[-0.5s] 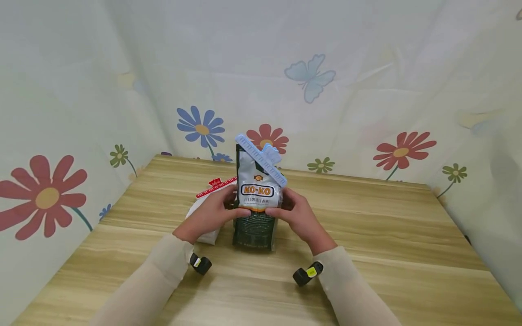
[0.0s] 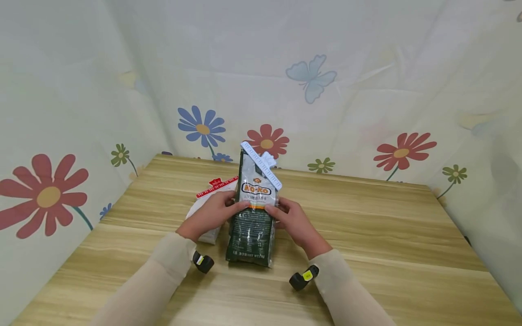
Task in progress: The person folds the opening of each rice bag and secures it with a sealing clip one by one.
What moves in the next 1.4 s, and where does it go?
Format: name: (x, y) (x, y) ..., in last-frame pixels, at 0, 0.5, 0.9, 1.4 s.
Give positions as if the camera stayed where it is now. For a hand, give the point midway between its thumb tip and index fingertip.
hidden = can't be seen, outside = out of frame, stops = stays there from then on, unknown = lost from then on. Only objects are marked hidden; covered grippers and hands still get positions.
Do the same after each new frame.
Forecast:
light blue sealing clip: (262, 165) (267, 172) (268, 182) (269, 185)

